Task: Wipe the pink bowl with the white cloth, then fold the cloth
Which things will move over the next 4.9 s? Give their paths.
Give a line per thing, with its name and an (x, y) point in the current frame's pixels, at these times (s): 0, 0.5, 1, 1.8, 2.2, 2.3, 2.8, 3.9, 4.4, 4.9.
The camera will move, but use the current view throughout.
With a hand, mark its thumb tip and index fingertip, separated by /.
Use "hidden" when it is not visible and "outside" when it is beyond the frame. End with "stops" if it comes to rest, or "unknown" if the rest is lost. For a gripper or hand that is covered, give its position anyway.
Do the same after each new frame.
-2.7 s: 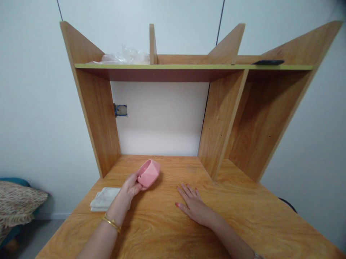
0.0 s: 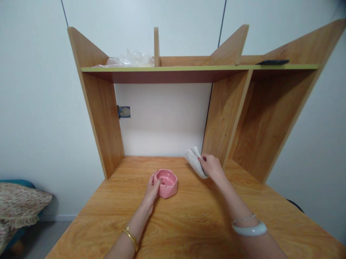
pink bowl: (167, 183) (167, 184) (168, 186) (175, 189) (172, 184) (174, 178) (176, 178) (172, 182) (175, 179) (174, 184)
white cloth: (196, 163) (188, 172) (184, 183) (188, 192) (188, 191) (187, 190) (190, 193) (190, 193) (192, 197) (193, 197)
left hand: (161, 179)/(158, 172) (161, 179)/(158, 172) (164, 185)/(164, 171) (175, 196)/(177, 175) (174, 187)/(165, 168) (176, 186)/(161, 168) (182, 193)/(170, 174) (173, 186)/(159, 167) (179, 192)/(166, 170) (174, 196)/(167, 172)
right hand: (200, 157)/(197, 160) (186, 163)/(181, 162) (178, 180)/(180, 179) (183, 186)/(189, 170) (184, 183)/(188, 169) (185, 181)/(188, 169) (179, 184)/(183, 175) (184, 181)/(191, 165) (180, 183)/(189, 169) (183, 183)/(191, 165)

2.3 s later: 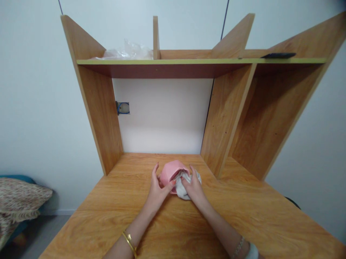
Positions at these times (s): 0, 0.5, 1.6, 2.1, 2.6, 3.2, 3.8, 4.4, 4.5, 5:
pink bowl: (172, 175) (175, 175) (171, 178) (174, 176) (173, 181) (172, 177) (172, 178) (172, 186) (171, 185) (174, 174)
white cloth: (186, 186) (189, 190) (189, 190) (191, 194) (192, 194) (191, 191) (192, 196) (193, 198) (194, 198) (191, 196)
left hand: (175, 183)/(160, 165) (180, 190)/(169, 170) (171, 182)/(158, 163) (177, 188)/(165, 167) (173, 192)/(166, 168) (170, 181)/(158, 165) (174, 188)/(163, 166) (172, 191)/(162, 164) (171, 187)/(158, 163) (178, 186)/(163, 166)
right hand: (184, 178)/(188, 166) (178, 181)/(182, 172) (183, 178)/(191, 162) (179, 179)/(188, 166) (182, 180)/(191, 162) (184, 178)/(189, 162) (181, 179)/(191, 164) (182, 181)/(185, 164) (183, 181)/(186, 164) (182, 178)/(187, 166)

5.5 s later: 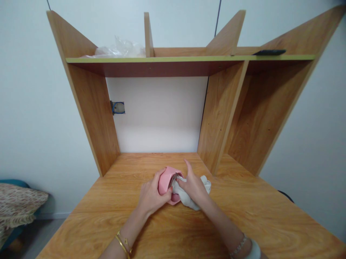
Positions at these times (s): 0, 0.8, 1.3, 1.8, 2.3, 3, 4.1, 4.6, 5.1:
pink bowl: (169, 183) (167, 183) (170, 172) (170, 187) (170, 175) (155, 174) (160, 171) (177, 173) (197, 172)
white cloth: (189, 194) (186, 195) (187, 192) (189, 195) (186, 192) (182, 191) (170, 196) stops
left hand: (169, 190)/(165, 169) (165, 179)/(154, 163) (174, 186)/(159, 166) (170, 195)/(170, 173) (172, 186)/(159, 163) (153, 171)/(146, 166) (155, 168)/(153, 168) (163, 173)/(158, 166) (152, 175)/(156, 173)
right hand: (179, 178)/(185, 161) (178, 179)/(183, 162) (178, 176)/(184, 163) (181, 180)/(182, 159) (182, 175)/(186, 160) (180, 174)/(184, 163) (181, 165)/(176, 166) (190, 172)/(185, 166) (207, 170)/(205, 174)

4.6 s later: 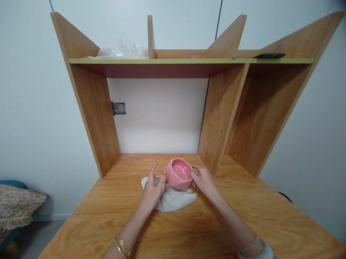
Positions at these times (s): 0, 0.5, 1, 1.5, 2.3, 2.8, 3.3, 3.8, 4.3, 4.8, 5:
pink bowl: (179, 174) (198, 173) stops
white cloth: (172, 197) (172, 197) (172, 197) (169, 196) (169, 197) (170, 196) (169, 198) (166, 194) (168, 185) (168, 198) (167, 195)
left hand: (164, 174)/(159, 166) (154, 176)/(157, 174) (148, 177)/(150, 175) (147, 178)/(144, 181) (144, 173)/(143, 164) (132, 176)/(131, 174) (141, 182)/(136, 181) (142, 180)/(141, 181) (139, 174)/(140, 176) (138, 190)/(137, 192) (137, 185)/(138, 187)
right hand: (191, 173)/(186, 167) (207, 171)/(206, 175) (208, 171)/(207, 176) (188, 183)/(185, 184) (184, 194)/(183, 187) (193, 194)/(193, 193) (189, 205)/(189, 195) (194, 194)/(192, 193) (197, 185)/(196, 186) (196, 195)/(193, 193) (193, 189)/(192, 188)

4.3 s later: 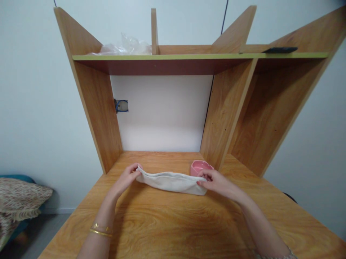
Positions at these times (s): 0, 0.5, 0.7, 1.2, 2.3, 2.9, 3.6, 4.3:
white cloth: (171, 183) (170, 195) (169, 192) (174, 193) (187, 190) (170, 193) (174, 195) (174, 195)
left hand: (141, 171)/(142, 173) (140, 186)/(139, 188) (139, 182)/(140, 184) (159, 185)/(161, 189) (174, 196)/(180, 194) (153, 182)/(157, 183) (161, 183)/(163, 187) (165, 187)/(159, 191)
right hand: (199, 183)/(198, 184) (198, 193)/(195, 191) (196, 187)/(194, 186) (199, 185)/(201, 188) (206, 174)/(208, 166) (172, 193)/(168, 186) (190, 181)/(191, 186) (183, 191)/(194, 196)

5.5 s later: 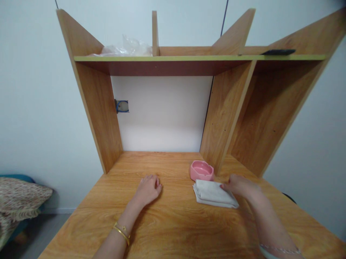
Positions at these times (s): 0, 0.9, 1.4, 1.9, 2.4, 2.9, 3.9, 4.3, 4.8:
left hand: (160, 185)/(158, 188) (163, 190)/(165, 179) (163, 189)/(158, 178) unknown

